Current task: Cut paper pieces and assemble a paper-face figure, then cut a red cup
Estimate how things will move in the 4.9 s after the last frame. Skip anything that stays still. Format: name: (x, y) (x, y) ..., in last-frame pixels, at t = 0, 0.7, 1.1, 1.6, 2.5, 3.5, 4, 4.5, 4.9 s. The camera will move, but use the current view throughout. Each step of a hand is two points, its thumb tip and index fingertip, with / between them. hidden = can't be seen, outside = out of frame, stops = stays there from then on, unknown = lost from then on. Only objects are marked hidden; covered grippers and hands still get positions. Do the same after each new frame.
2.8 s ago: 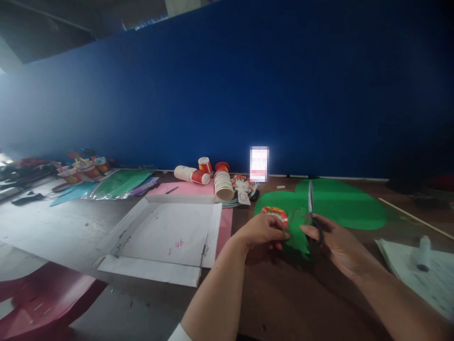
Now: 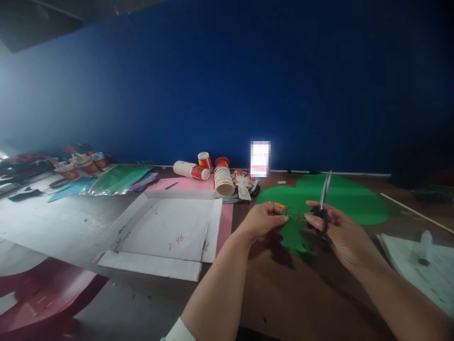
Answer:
black-handled scissors: (321, 208) (315, 210) (315, 210) (335, 205) (308, 212) (296, 219) stops
paper-face figure with colorful headdress: (277, 207) (276, 207) (277, 208) (274, 208) (284, 222) stops
translucent green sheet with cutout: (294, 222) (295, 221) (295, 222) (297, 217) (294, 232) (290, 234) stops
left hand: (291, 218)/(282, 217) (290, 220)/(285, 218) (291, 222)/(287, 219) (311, 231)/(302, 226) (287, 202)/(284, 211) stops
right hand: (307, 214)/(307, 202) (302, 217)/(302, 208) (303, 217)/(303, 206) (318, 206)/(321, 201) (295, 218)/(294, 209) (296, 226)/(287, 220) (297, 228)/(286, 220) stops

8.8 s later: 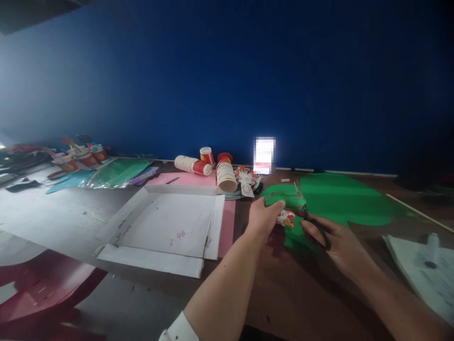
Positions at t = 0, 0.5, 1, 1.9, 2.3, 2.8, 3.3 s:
black-handled scissors: (306, 214) (306, 215) (306, 216) (306, 216) (314, 211) (316, 210) (332, 206)
left hand: (285, 201)/(282, 205) (283, 200)/(281, 200) (282, 201)/(281, 201) (282, 201)/(281, 202) (283, 199)/(281, 201) (283, 198)/(278, 201) (275, 196)/(270, 195)
right hand: (300, 222)/(292, 216) (300, 222)/(293, 217) (300, 223)/(293, 217) (300, 222)/(294, 218) (305, 215)/(301, 212) (305, 215)/(303, 208) (327, 214)/(329, 206)

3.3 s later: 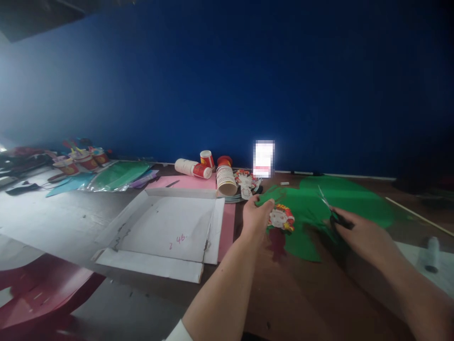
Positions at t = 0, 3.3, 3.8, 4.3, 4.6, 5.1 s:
black-handled scissors: (331, 209) hidden hidden (324, 218) (330, 222) (330, 222)
translucent green sheet with cutout: (299, 225) (299, 226) (299, 226) (299, 226) (298, 225) (291, 235)

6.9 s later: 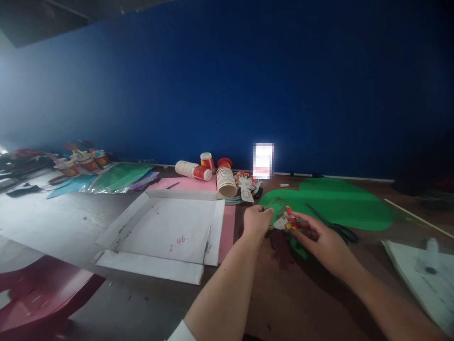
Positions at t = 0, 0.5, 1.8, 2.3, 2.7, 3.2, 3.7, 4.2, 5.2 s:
paper-face figure with colorful headdress: (283, 226) (284, 219) (292, 219) (292, 215) (302, 206) (313, 214) (299, 187) (287, 182) (285, 188)
translucent green sheet with cutout: (279, 206) (273, 208) (278, 218) (276, 223) (282, 225) (287, 231) (289, 227) (286, 231) (287, 231)
left hand: (274, 210)/(271, 217) (272, 201)/(271, 206) (279, 201)/(276, 203) (273, 197)/(270, 199) (271, 196)/(268, 197) (275, 198)/(270, 199) (275, 201)/(268, 200) (276, 206)/(268, 203) (265, 204)/(264, 203)
right hand: (292, 228)/(289, 212) (293, 225)/(293, 211) (289, 231)/(285, 236) (291, 229)/(286, 225) (299, 222)/(295, 217) (303, 219)/(311, 232) (296, 199)/(298, 200) (286, 195)/(286, 189) (288, 198)/(285, 191)

